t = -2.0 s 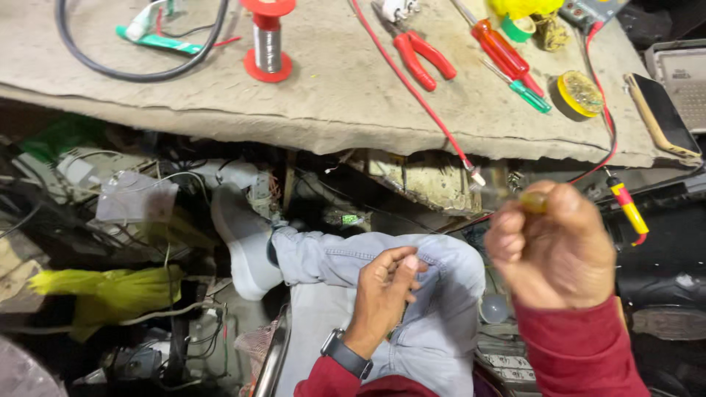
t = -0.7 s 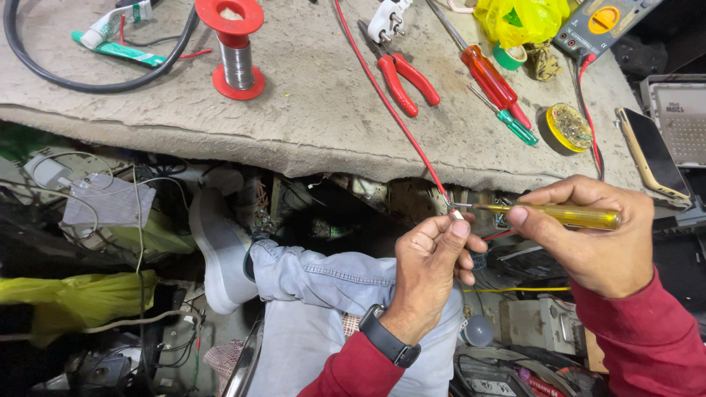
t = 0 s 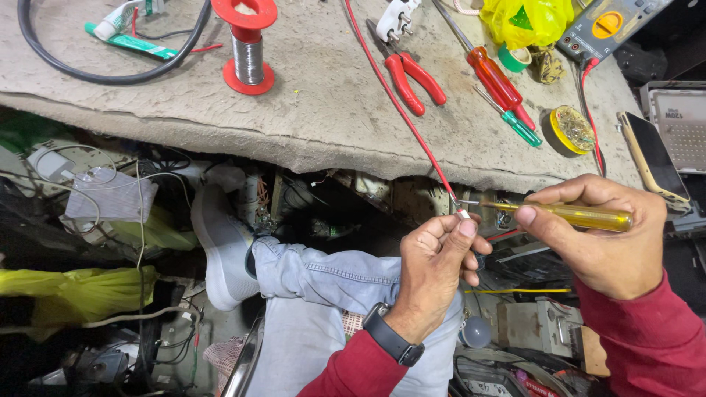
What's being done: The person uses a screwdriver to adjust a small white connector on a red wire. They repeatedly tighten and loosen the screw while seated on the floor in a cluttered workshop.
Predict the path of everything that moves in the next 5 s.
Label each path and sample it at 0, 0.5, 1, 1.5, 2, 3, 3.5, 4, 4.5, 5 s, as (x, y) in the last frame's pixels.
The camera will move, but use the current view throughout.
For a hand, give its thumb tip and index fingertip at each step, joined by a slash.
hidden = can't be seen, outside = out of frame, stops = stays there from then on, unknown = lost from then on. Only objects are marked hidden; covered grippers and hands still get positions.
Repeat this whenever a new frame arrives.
left hand: (469, 222)/(479, 223) (469, 222)/(479, 225) (468, 222)/(478, 228) (467, 222)/(477, 226) (467, 223)/(478, 227) (464, 222)/(477, 225) stops

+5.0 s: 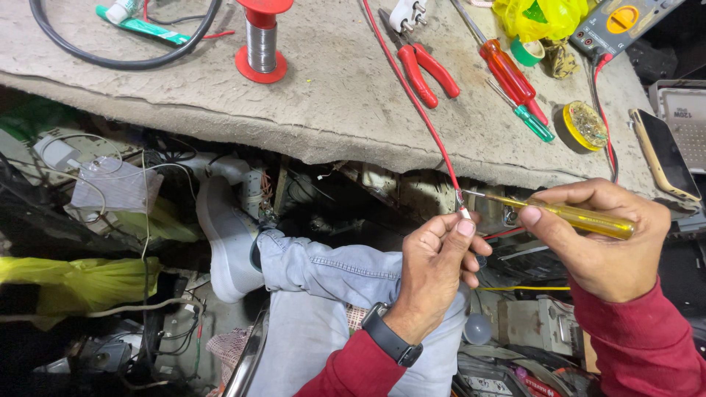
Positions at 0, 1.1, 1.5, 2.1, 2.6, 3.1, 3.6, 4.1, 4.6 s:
yellow-handled tester screwdriver: (554, 212) (556, 213) (554, 210) (568, 211) (568, 213) (551, 207) (547, 203) (526, 213) (498, 221)
left hand: (468, 222)/(480, 221) (459, 222)/(482, 222) (458, 221)/(483, 221) (483, 221)/(482, 214) (465, 215)/(478, 219) (449, 221)/(469, 227) (447, 222)/(470, 231) (446, 224)/(465, 236) (445, 225)/(463, 238)
right hand: (531, 210)/(541, 200) (531, 206)/(537, 202) (534, 206)/(539, 202) (551, 205)/(552, 207) (550, 209)/(550, 209) (541, 210)/(538, 205) (537, 207)/(535, 200) (530, 223)/(528, 207) (497, 233)/(503, 211)

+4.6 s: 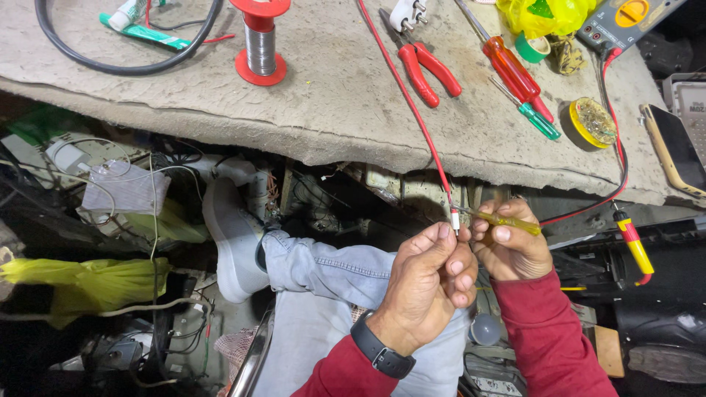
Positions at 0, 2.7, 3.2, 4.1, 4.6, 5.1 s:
yellow-handled tester screwdriver: (502, 221) (258, 334) (263, 333) (526, 207) (504, 206) (500, 200)
red wire with white connector: (417, 112) hidden hidden (403, 93) (415, 94) (414, 96)
right hand: (501, 233)/(507, 211) (268, 338)/(261, 318) (272, 335)/(261, 320) (577, 212)/(537, 207) (535, 205)/(520, 200) (523, 200)/(511, 193)

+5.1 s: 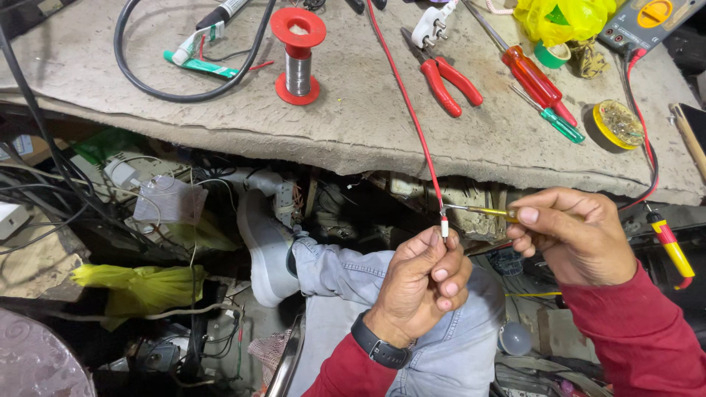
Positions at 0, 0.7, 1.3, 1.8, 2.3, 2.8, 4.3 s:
right hand: (531, 213)/(519, 207) (526, 214)/(514, 205) (522, 216)/(512, 202) (518, 216)/(509, 202) (518, 223)/(509, 208) (521, 228)/(513, 213) (522, 233)/(518, 216)

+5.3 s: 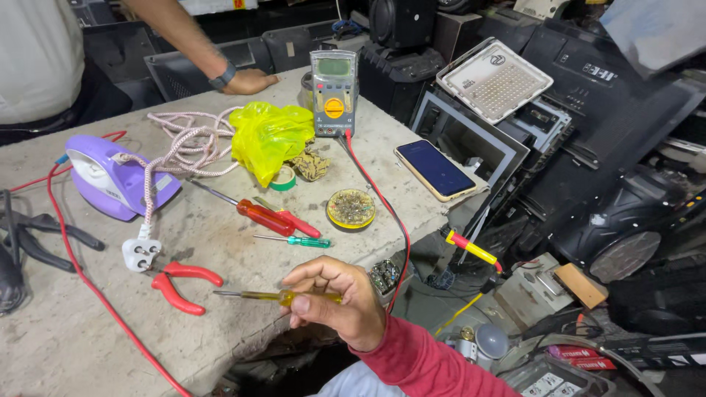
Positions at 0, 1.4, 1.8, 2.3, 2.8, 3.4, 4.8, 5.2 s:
yellow-handled tester screwdriver: (280, 297) (305, 343) (305, 337) (305, 340) (309, 335) (317, 325) (292, 333) (297, 327)
red wire with white connector: (105, 304) (158, 313) (155, 318) (157, 318) (158, 318) (156, 317) (153, 320) (151, 322)
left hand: (292, 349)/(304, 349) outside outside outside outside outside (246, 396)/(275, 376) outside/(273, 380)
right hand: (300, 303)/(289, 284) (315, 349)/(303, 334) (317, 345)/(304, 329) (318, 347)/(305, 332) (322, 341)/(308, 328) (333, 329)/(318, 315) (303, 342)/(286, 321) (308, 328)/(293, 315)

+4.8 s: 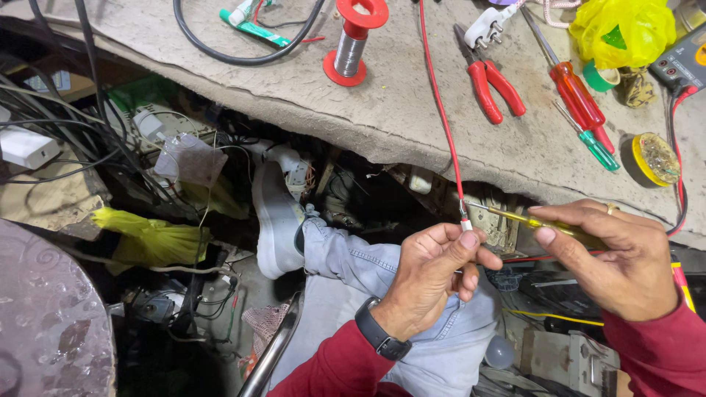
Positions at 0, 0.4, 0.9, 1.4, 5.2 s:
yellow-handled tester screwdriver: (536, 223) (535, 223) (534, 227) (538, 227) (233, 302)
right hand: (543, 236)/(540, 211) (552, 230)/(540, 211) (551, 233)/(538, 215) (549, 239)/(544, 214) (265, 308)/(236, 293)

